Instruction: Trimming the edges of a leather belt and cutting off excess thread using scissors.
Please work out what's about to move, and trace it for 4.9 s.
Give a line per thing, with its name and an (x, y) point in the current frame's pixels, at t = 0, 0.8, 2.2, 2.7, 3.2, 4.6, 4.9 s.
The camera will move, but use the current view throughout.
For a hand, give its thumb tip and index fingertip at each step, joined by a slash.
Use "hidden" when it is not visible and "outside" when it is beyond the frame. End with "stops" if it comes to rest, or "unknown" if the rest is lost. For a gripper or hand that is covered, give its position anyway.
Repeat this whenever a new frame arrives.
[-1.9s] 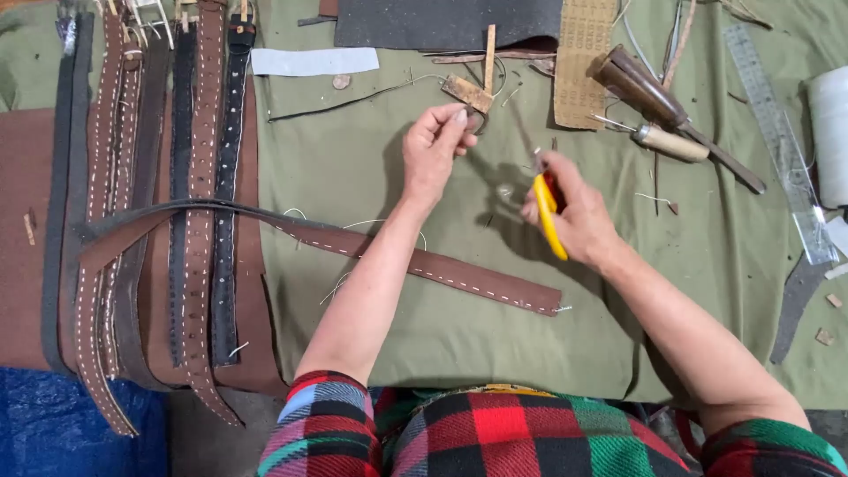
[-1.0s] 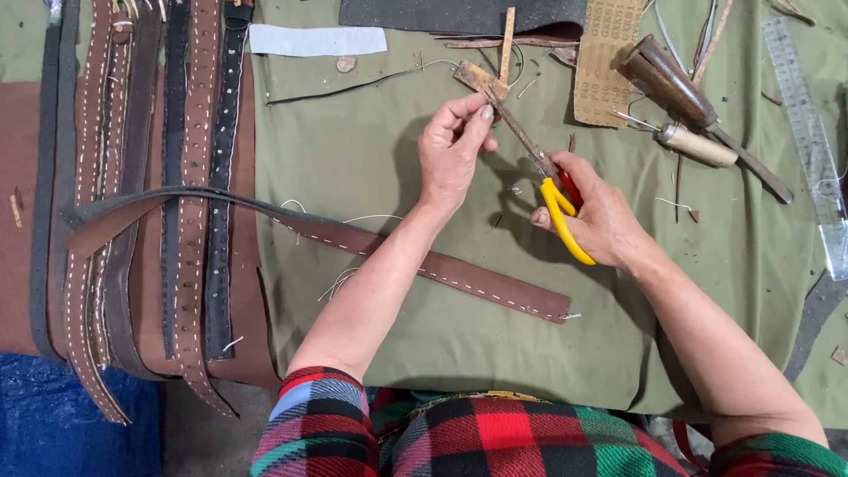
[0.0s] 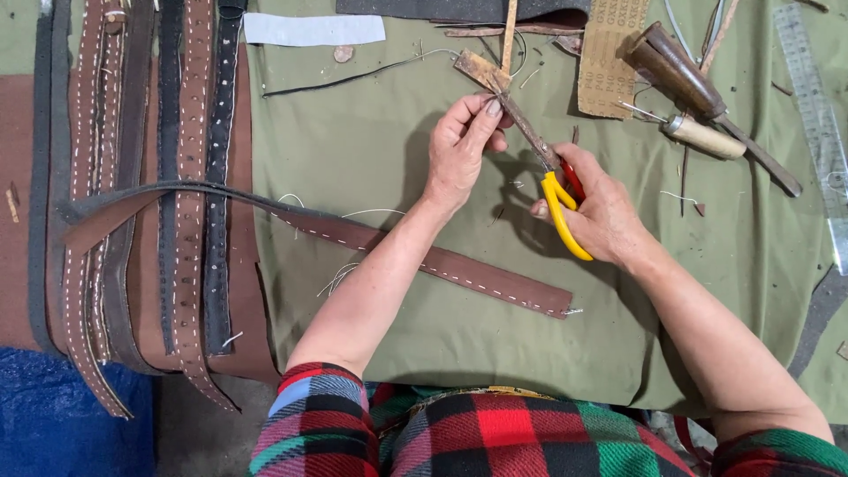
thin brown leather strip: (498, 101) (491, 99) (478, 97) (477, 95) (488, 99) (481, 95) (483, 94)
left hand: (495, 106)/(502, 112) (496, 111)/(498, 124) (529, 132)/(539, 122) (532, 133)/(540, 125) (479, 110)/(488, 109) (499, 119)/(503, 123) (500, 119)/(503, 122)
right hand: (532, 207)/(546, 158) (552, 192)/(544, 161) (548, 198)/(544, 141) (543, 198)/(545, 142) (537, 200)/(546, 173) (528, 205)/(549, 168) (530, 200)/(551, 168)

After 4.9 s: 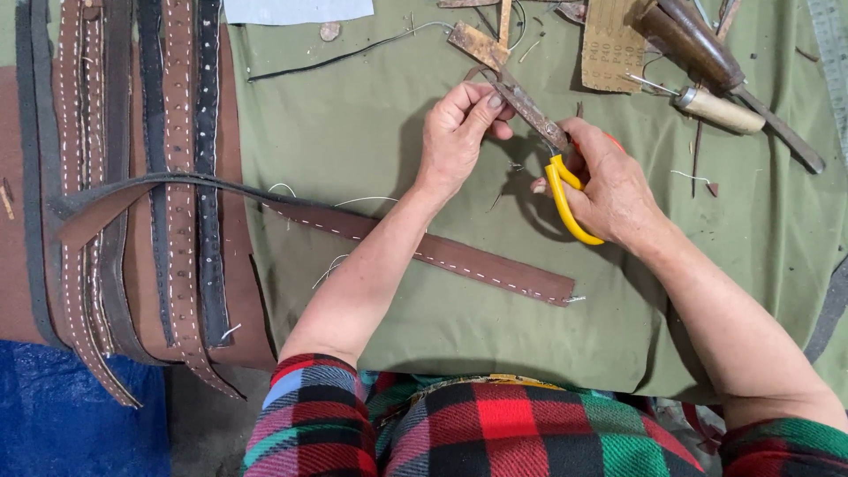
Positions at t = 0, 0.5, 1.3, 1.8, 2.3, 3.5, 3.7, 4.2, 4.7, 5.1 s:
left hand: (499, 98)/(503, 101) (505, 102)/(511, 100) (501, 102)/(528, 87) (508, 113)/(530, 85) (506, 96)/(526, 82) (496, 95)/(508, 96) (497, 94)/(505, 93) (495, 94)/(501, 95) (495, 96)/(501, 98) (499, 95)/(502, 108)
right hand: (532, 185)/(555, 149) (557, 172)/(560, 151) (548, 177)/(554, 145) (548, 178)/(555, 148) (545, 180)/(553, 152) (549, 175)/(558, 150) (547, 178)/(558, 152) (529, 190)/(556, 144) (523, 201)/(549, 137) (521, 197)/(551, 144)

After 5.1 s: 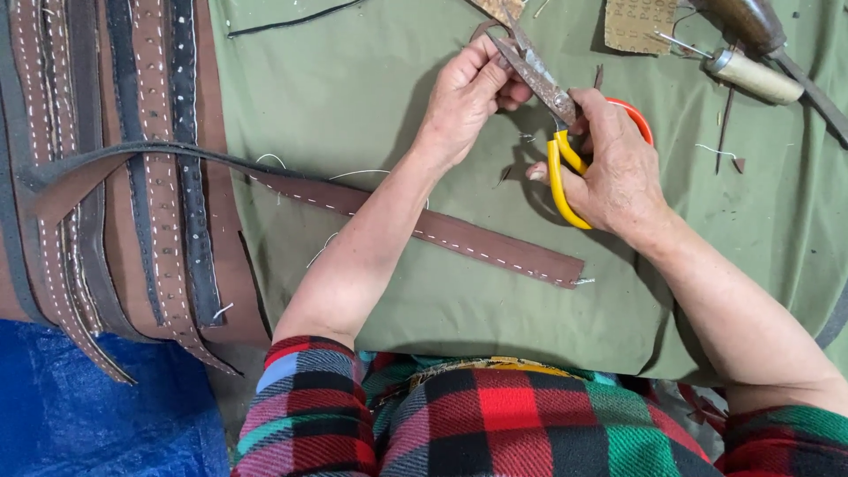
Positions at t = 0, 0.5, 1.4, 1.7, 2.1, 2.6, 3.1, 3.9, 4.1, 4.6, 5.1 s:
thin brown leather strip: (489, 24) (505, 52) (496, 29) (494, 30) (495, 28) (495, 32) (506, 50) hidden hidden hidden (499, 29)
left hand: (511, 56)/(514, 72) (508, 57)/(512, 66) (510, 59)/(526, 42) (509, 57)/(525, 42) (510, 57)/(527, 43) (509, 57)/(525, 44) (507, 60)/(517, 63) (506, 60)/(518, 65) (505, 60)/(521, 64) (505, 56)/(510, 69) (505, 59)/(512, 58)
right hand: (531, 172)/(567, 114) (551, 154)/(567, 115) stops

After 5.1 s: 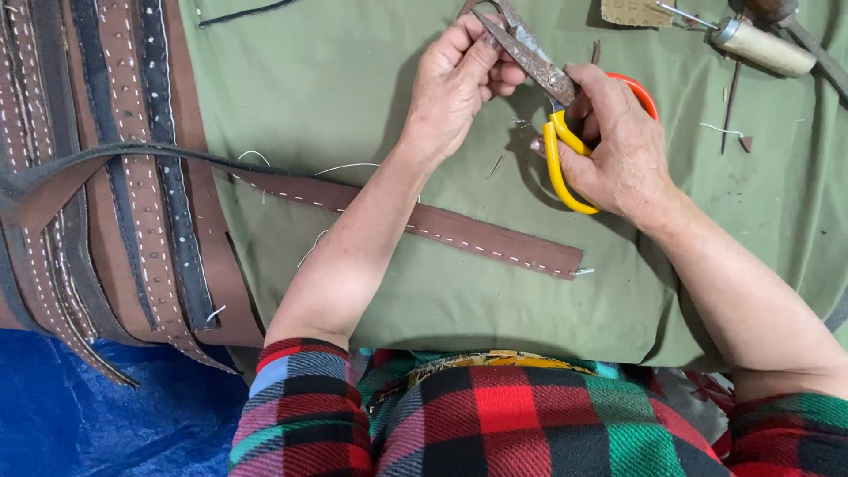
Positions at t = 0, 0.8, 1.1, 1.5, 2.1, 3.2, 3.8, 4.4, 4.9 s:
scissors with yellow and red handles: (563, 93) (570, 93) (573, 97) (603, 73) (574, 92) (574, 97) (608, 65) (574, 93) (574, 93)
thin brown leather strip: (488, 5) (478, 3) (475, 3) (475, 3) (481, 3) (499, 22) (512, 24) (497, 18) (499, 18)
left hand: (495, 37)/(503, 37) (510, 40)/(515, 52) (510, 41)/(519, 49) (509, 43)/(518, 35) (505, 38)/(504, 17) (507, 40)/(496, 25) (501, 32)/(496, 11) (500, 37)/(488, 19) (505, 40)/(493, 22)
right hand: (548, 140)/(561, 88) (537, 145)/(567, 97) (559, 138)/(577, 112) (571, 110)/(598, 74) (537, 154)/(574, 93) (546, 141)/(579, 110) (578, 107)/(607, 70) (535, 148)/(577, 101) (538, 142)/(577, 105)

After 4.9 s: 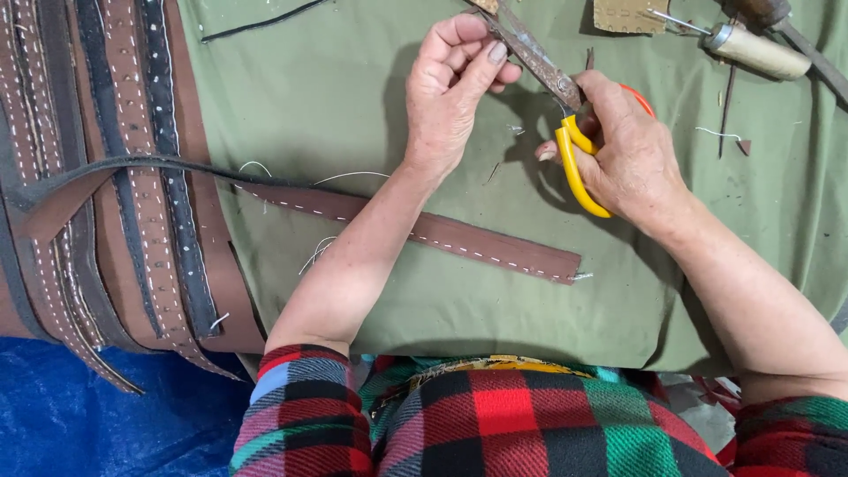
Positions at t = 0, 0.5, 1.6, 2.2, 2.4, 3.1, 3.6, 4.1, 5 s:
thin brown leather strip: (492, 29) (500, 35) (495, 25) (474, 14) stops
left hand: (498, 50)/(486, 33) (498, 46)/(487, 31) (494, 51)/(487, 9) (504, 53)/(507, 44) (502, 55)/(507, 59) (506, 57)/(512, 52) (504, 58)/(498, 62) (495, 50)/(498, 39) (500, 58)/(502, 51)
right hand: (533, 149)/(572, 112) (549, 135)/(575, 97) (533, 163)/(570, 103) (536, 150)/(575, 109) (533, 165)/(572, 102) (550, 143)/(574, 102) (531, 163)/(569, 102) (563, 138)/(581, 112) (525, 162)/(566, 102)

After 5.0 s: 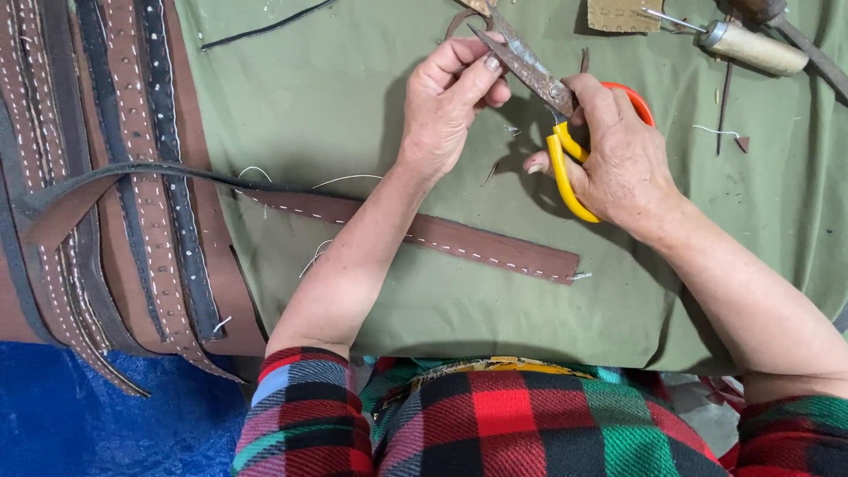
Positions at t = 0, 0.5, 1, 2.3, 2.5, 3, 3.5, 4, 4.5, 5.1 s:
scissors with yellow and red handles: (562, 106) (562, 107) (577, 99) (563, 104) (564, 106) (566, 106) (565, 107) (565, 105) (584, 92) (562, 105)
right hand: (522, 163)/(562, 103) (532, 153)/(571, 111) (555, 135)/(575, 102) (530, 154)/(568, 102) (533, 152)/(573, 111) (558, 134)/(573, 113) (527, 166)/(564, 104) (549, 140)/(574, 111) (564, 130)/(569, 92) (523, 164)/(563, 107)

